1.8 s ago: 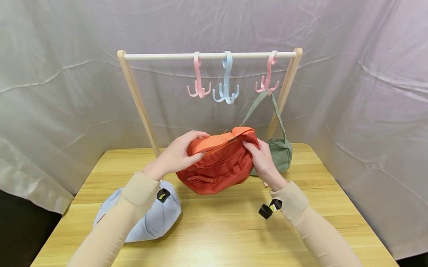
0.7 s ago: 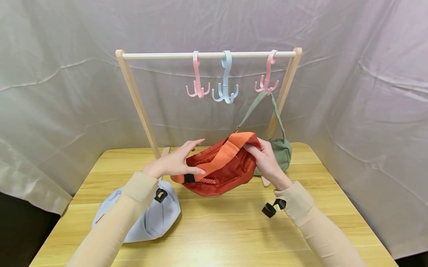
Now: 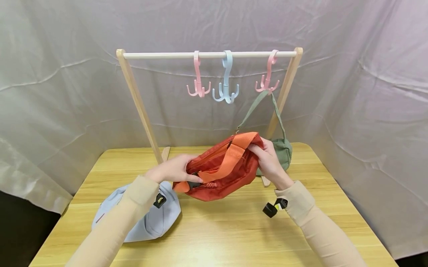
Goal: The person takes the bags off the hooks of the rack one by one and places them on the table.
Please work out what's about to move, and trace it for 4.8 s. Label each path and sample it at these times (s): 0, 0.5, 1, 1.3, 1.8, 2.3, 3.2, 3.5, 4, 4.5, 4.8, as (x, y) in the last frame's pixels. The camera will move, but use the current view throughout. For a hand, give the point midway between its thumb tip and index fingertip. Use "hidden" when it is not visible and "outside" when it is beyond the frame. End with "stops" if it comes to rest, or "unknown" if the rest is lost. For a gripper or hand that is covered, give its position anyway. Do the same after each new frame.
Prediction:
red waist bag with orange strap: (219, 170) (218, 178) (217, 183) (216, 189) (219, 201) (225, 206) (227, 209) (225, 212) (217, 214) (209, 213) (209, 213)
light blue waist bag: (137, 211) (137, 211) (137, 211) (137, 211) (137, 211) (137, 211) (137, 211) (137, 211) (127, 212) (119, 213) (118, 214)
left hand: (205, 176) (205, 189) (205, 183) (205, 187) (208, 196) (205, 198) (197, 199) (194, 201) (186, 202) (179, 201) (179, 200)
right hand: (246, 142) (244, 146) (250, 143) (245, 151) (244, 167) (249, 174) (255, 180) (253, 184) (245, 187) (239, 189) (240, 190)

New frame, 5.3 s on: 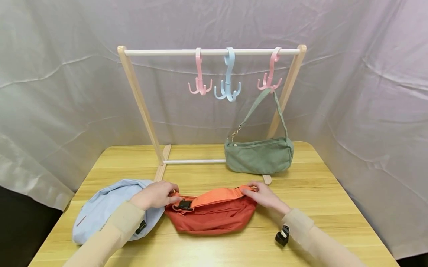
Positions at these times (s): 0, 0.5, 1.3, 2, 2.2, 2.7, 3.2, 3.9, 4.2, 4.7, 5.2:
left hand: (181, 198) (181, 205) (183, 195) (201, 167) (207, 158) (221, 140) (235, 130) (242, 125) (245, 127) (247, 131) (251, 133)
right hand: (244, 189) (245, 196) (248, 191) (258, 176) (262, 170) (268, 153) (274, 141) (278, 129) (275, 128) (274, 129) (272, 131)

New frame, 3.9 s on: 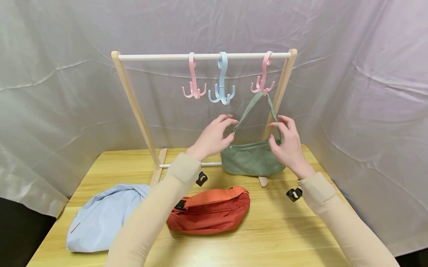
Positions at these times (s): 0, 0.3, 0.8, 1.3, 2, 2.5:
green shoulder bag: (254, 159) (254, 159) (254, 159) (254, 159) (255, 160) (254, 168)
left hand: (237, 128) (240, 130) (242, 133) (246, 136) (249, 136) (247, 125)

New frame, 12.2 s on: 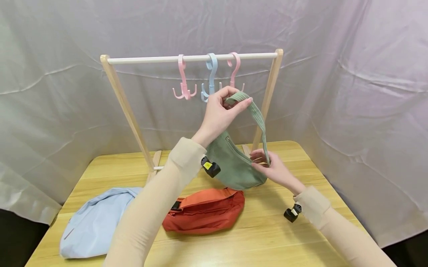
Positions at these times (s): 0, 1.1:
left hand: (248, 100) (229, 121)
right hand: (252, 160) (261, 155)

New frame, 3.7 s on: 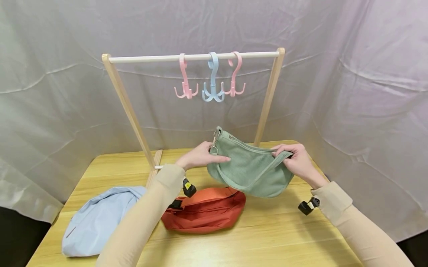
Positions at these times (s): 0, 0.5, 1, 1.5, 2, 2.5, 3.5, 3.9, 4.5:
green shoulder bag: (250, 167) (249, 166) (250, 163) (254, 159) (258, 158) (261, 160) (269, 175) (270, 180) (276, 184)
left hand: (227, 159) (224, 154) (228, 153) (232, 154) (239, 157) (246, 154) (249, 170) (251, 174) (255, 175)
right hand: (277, 158) (275, 154) (283, 149) (279, 150) (282, 150) (282, 151) (289, 156) (290, 160) (294, 165)

